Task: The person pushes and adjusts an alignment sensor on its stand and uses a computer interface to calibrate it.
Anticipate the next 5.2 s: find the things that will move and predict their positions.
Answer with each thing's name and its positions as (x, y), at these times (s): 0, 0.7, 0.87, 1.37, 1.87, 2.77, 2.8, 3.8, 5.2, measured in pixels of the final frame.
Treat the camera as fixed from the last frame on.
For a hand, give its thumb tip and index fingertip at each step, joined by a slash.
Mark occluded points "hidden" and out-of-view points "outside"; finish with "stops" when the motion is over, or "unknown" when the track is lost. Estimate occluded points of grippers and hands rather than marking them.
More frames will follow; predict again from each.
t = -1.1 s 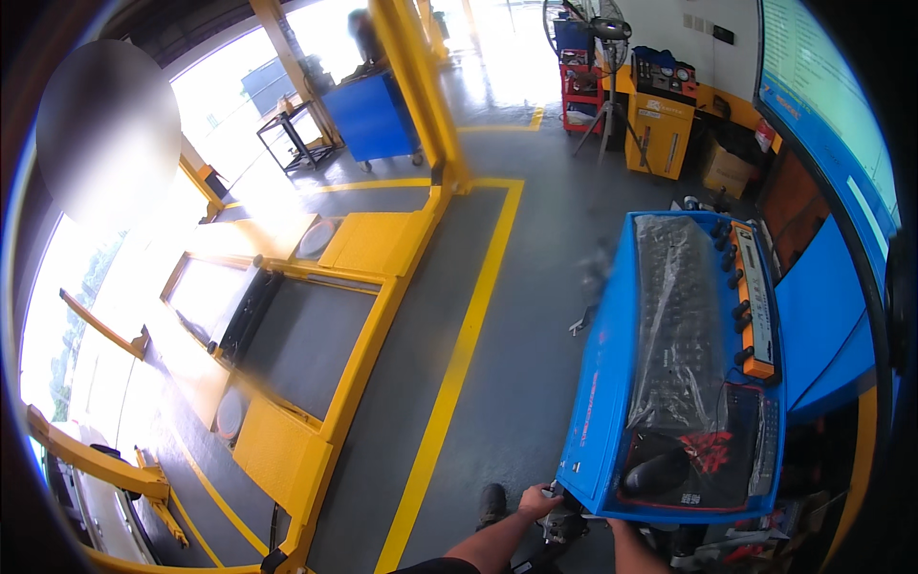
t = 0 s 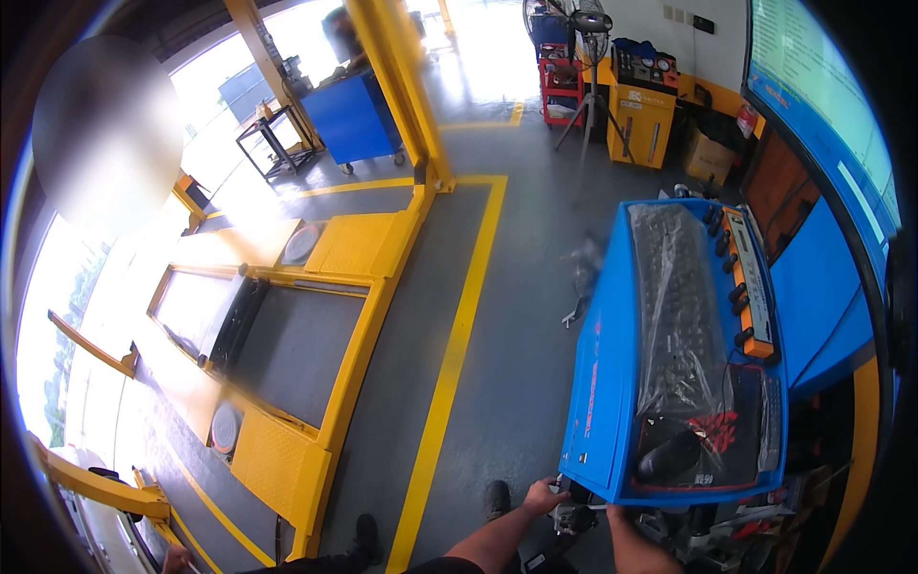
left hand: (568, 494)/(556, 485) (569, 496)/(556, 483) (569, 497)/(556, 485) (568, 499)/(556, 488) (565, 501)/(555, 486) (565, 504)/(554, 489) (564, 504)/(554, 489) (568, 500)/(554, 485) (556, 499)/(536, 484)
right hand: (612, 477)/(620, 477) (615, 484)/(623, 485) (614, 484)/(623, 486) (616, 491)/(626, 488) (615, 491)/(627, 474) (622, 476)/(632, 476) (622, 476)/(632, 476) outside (738, 311)/(741, 305)

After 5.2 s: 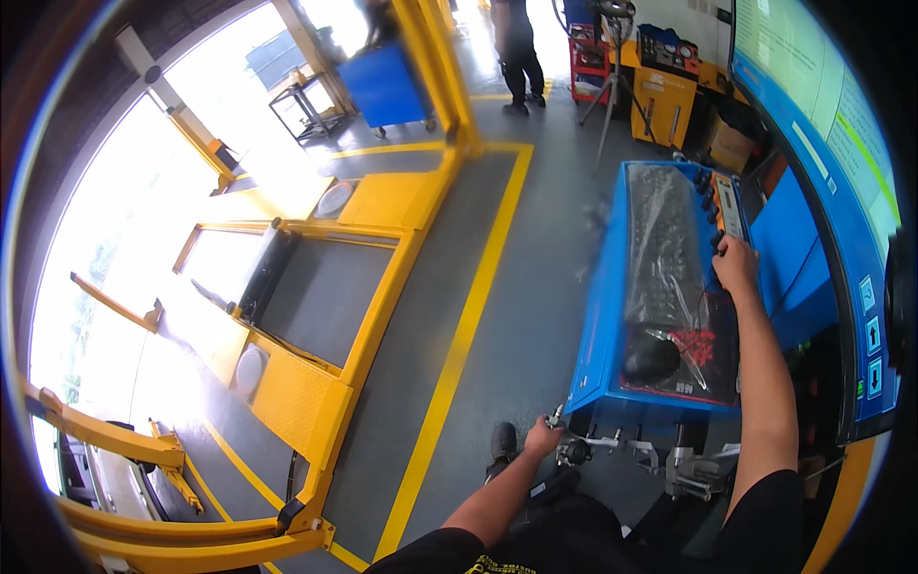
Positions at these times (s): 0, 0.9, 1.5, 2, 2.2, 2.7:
right hand: (720, 255)/(723, 249) (658, 329)/(665, 297) (573, 493)/(578, 484) (598, 456)/(611, 448) (599, 456)/(611, 453) (599, 453)/(602, 455)

